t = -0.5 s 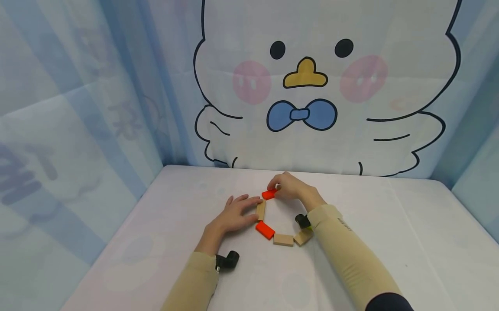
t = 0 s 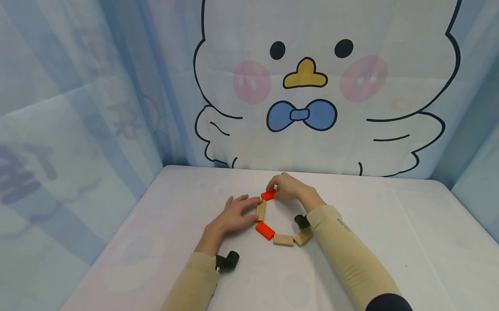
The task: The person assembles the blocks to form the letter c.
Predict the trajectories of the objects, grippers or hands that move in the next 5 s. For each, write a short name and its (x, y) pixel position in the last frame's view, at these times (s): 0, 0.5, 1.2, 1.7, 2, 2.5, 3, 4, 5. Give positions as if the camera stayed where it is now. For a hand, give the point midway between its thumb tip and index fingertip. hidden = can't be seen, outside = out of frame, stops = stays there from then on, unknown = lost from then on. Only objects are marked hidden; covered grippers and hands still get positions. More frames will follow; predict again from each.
right hand: (272, 194) (275, 191) (280, 188) (285, 190) (284, 191) (283, 191) (289, 187) (295, 182) (296, 185)

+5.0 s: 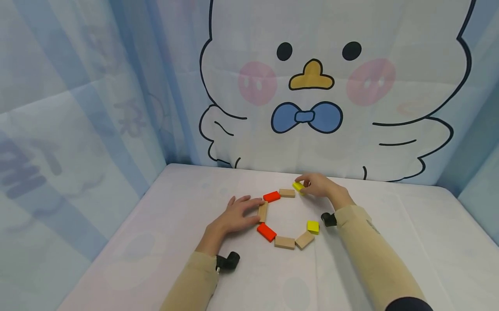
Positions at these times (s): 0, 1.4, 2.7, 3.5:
yellow rectangular block: (299, 187) (302, 197) stops
right hand: (299, 187) (302, 197) stops

